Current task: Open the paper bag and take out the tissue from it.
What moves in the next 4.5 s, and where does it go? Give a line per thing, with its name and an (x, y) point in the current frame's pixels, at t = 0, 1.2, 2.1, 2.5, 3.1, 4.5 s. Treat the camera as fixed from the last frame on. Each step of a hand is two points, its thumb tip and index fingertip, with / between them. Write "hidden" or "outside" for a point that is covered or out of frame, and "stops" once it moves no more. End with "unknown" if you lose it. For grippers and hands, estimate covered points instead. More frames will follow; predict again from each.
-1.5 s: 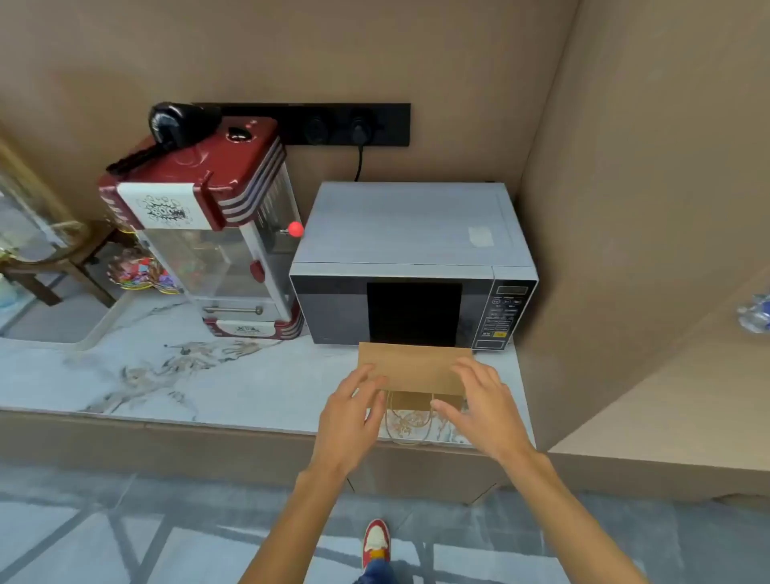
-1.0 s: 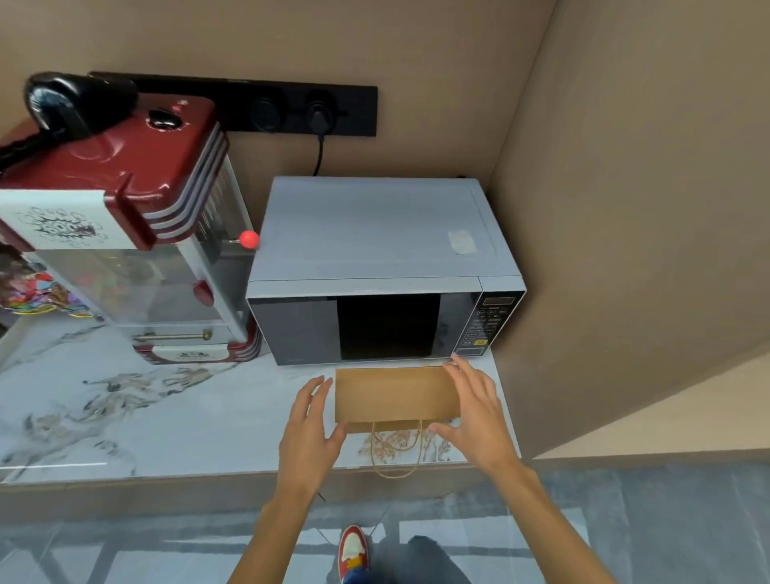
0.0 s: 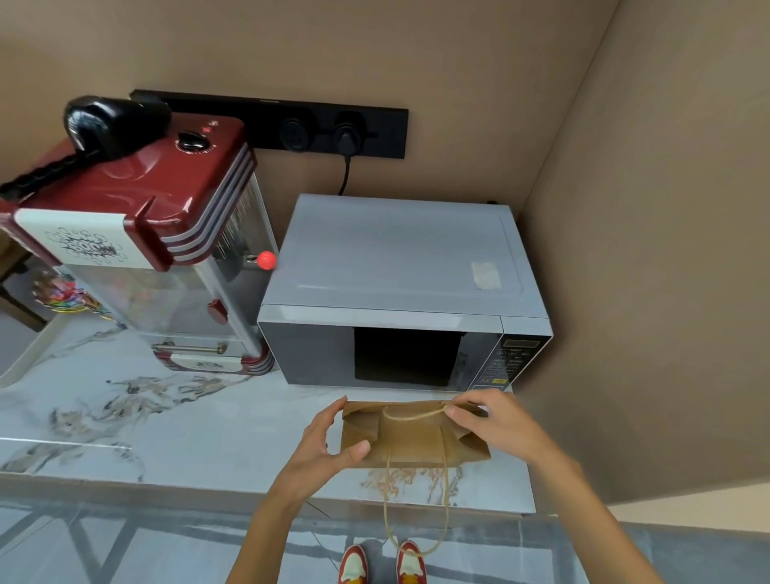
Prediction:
brown paper bag: (413, 436) (399, 414) (418, 414) (422, 408) (431, 406) (418, 407)
left hand: (371, 442)/(348, 396) (362, 387)/(348, 366) (343, 399)/(348, 359) (346, 402)/(347, 363) (363, 404)/(360, 357) (370, 401)/(356, 364)
right hand: (447, 410)/(445, 413) (433, 385)/(433, 410) (458, 414)/(446, 400) (462, 407)/(409, 381) (446, 465)/(409, 400) (438, 426)/(438, 425)

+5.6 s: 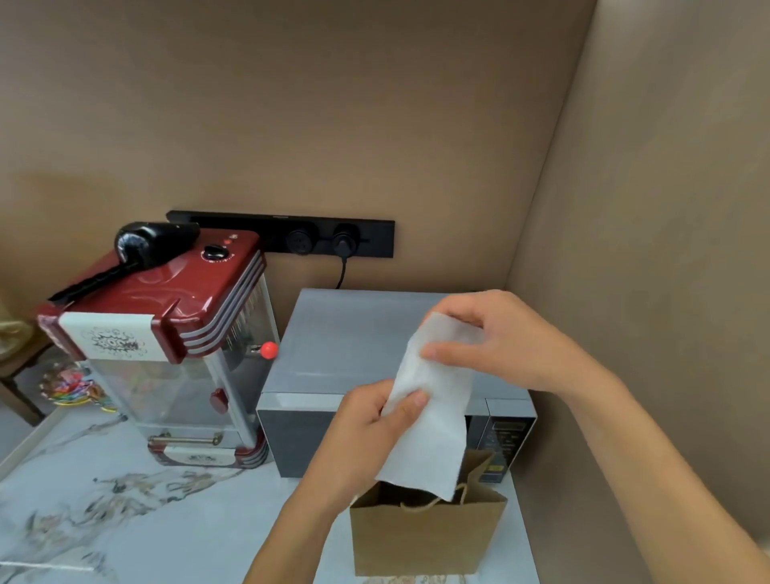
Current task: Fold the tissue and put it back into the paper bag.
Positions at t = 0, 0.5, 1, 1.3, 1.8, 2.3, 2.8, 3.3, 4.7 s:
white tissue: (431, 407) (441, 390) (451, 378) (442, 381) (431, 370) (427, 386) (433, 387) (438, 381) (448, 369)
left hand: (423, 389)/(433, 402) (423, 354)/(425, 348) (413, 362)/(427, 354) (397, 356)/(410, 352) (394, 348)/(408, 347) (381, 346)/(399, 359) (399, 341)/(405, 338) (426, 349)/(424, 343) (437, 331)/(441, 338)
right hand: (423, 347)/(427, 340) (445, 358)/(439, 353) (450, 365)/(445, 353) (470, 359)/(449, 364) (460, 356)/(448, 353) (466, 350)/(449, 358) (454, 344)/(461, 321) (450, 335)/(448, 344) (459, 325)/(443, 344)

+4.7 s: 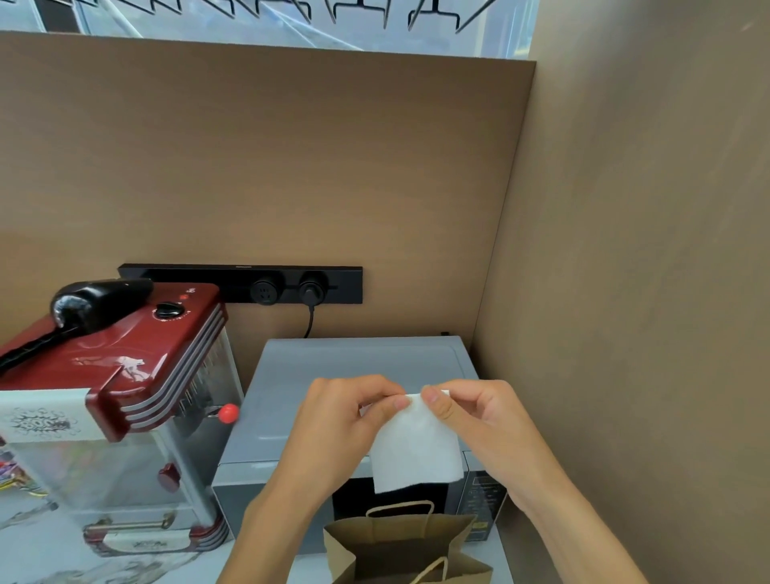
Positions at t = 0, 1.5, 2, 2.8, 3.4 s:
white tissue: (416, 443) (412, 424) (411, 431) (430, 462) (456, 522)
left hand: (405, 394)/(410, 401) (397, 381)/(394, 400) (388, 384)/(388, 396) (379, 425)/(379, 448) (350, 524)/(354, 529)
right hand: (427, 389)/(412, 408) (424, 381)/(413, 401) (430, 380)/(410, 398) (433, 421)/(424, 421) (447, 494)/(433, 486)

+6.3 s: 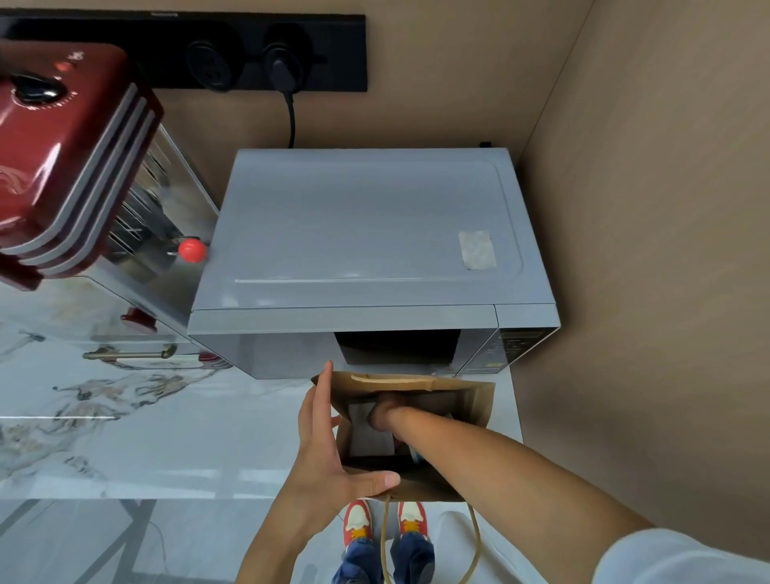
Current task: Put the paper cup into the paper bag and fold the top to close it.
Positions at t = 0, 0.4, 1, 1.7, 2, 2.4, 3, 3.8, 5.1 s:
brown paper bag: (407, 438) (406, 438) (405, 432) (413, 433) (416, 432) (419, 429) (408, 428) (414, 426) (426, 432)
blue and white paper cup: (415, 454) (415, 454) (415, 454) (424, 452) (425, 449) (409, 434) (401, 416) (405, 417) (416, 430)
left hand: (403, 476)/(330, 365) (401, 471)/(328, 363) (400, 471)/(329, 360) (405, 472)/(336, 361) (403, 467)/(340, 360) (405, 466)/(346, 356) (404, 468)/(346, 357) (405, 462)/(346, 354) (404, 468)/(354, 353)
right hand: (400, 423)/(392, 414) (390, 408)/(396, 419) (386, 426)/(385, 431) (430, 430)/(439, 417) (431, 432)/(438, 424) (428, 431)/(429, 427) (433, 436)/(416, 428) (421, 440)/(416, 434) (491, 407)/(514, 375)

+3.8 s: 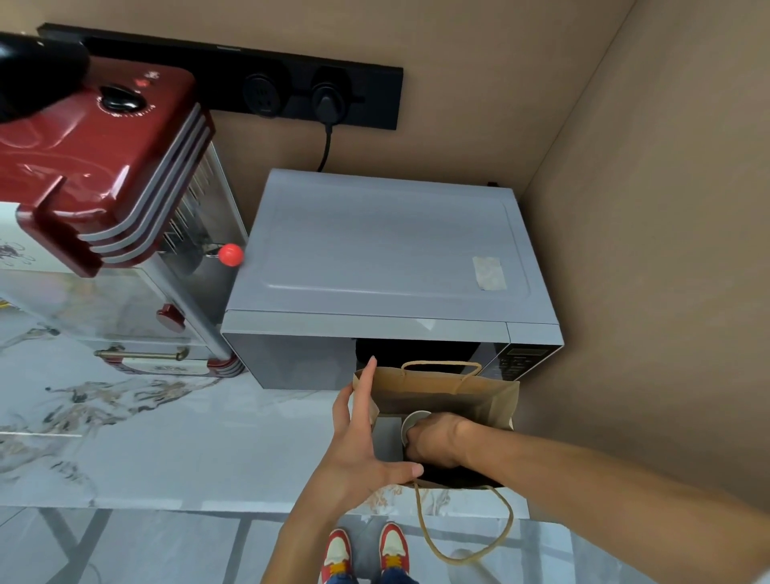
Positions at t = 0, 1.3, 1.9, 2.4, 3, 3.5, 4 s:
brown paper bag: (438, 426) (448, 430) (442, 443) (437, 454) (432, 463) (426, 465) (426, 468)
blue and white paper cup: (415, 427) (434, 435) (434, 435) hidden hidden hidden hidden
left hand: (425, 463)/(372, 358) (426, 469)/(381, 358) (366, 364)/(362, 343) (360, 385)/(390, 400) (373, 445)/(377, 435) (391, 438)/(399, 428) (409, 432)/(414, 435)
right hand: (429, 451)/(422, 447) (512, 408)/(530, 382) (509, 409)/(502, 401) (517, 397)/(494, 415) (496, 454)/(491, 439) (462, 445)/(455, 424) (423, 439)/(418, 433)

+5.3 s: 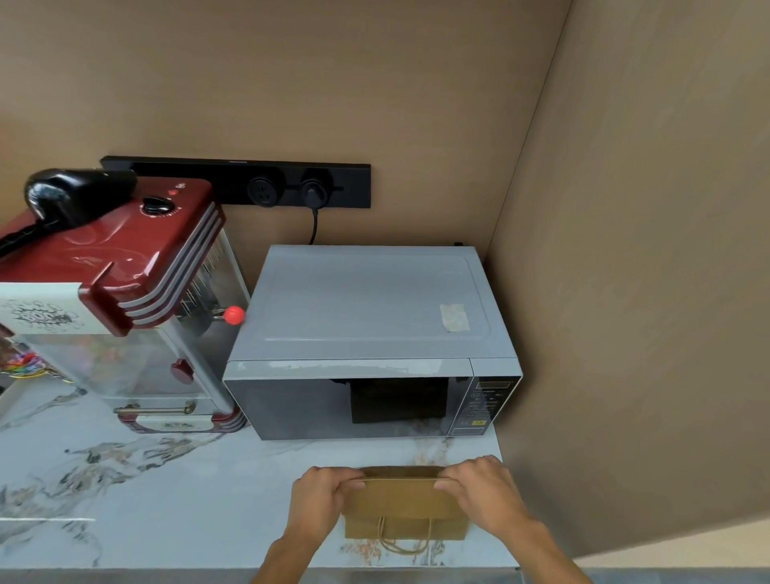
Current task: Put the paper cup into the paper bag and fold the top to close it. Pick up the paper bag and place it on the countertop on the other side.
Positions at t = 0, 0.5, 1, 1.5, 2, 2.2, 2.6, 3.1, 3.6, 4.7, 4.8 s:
brown paper bag: (404, 502) (408, 504) (405, 485) (414, 399) (437, 225) (441, 200) (447, 231) (447, 325) outside hidden hidden
left hand: (362, 478)/(368, 474) (354, 491)/(361, 483) (341, 456)/(342, 475) (326, 349)/(336, 368) (303, 128)/(332, 137) (297, 87)/(328, 89) (297, 130)/(333, 130) (262, 180)/(301, 195) (404, 347)/(457, 384) unknown
right hand: (436, 477)/(444, 482) (458, 501)/(453, 501) (462, 468)/(454, 472) (489, 348)/(477, 349) (567, 135)/(536, 145) (575, 109)/(546, 126) (576, 137)/(552, 149) (668, 221)/(620, 228) unknown

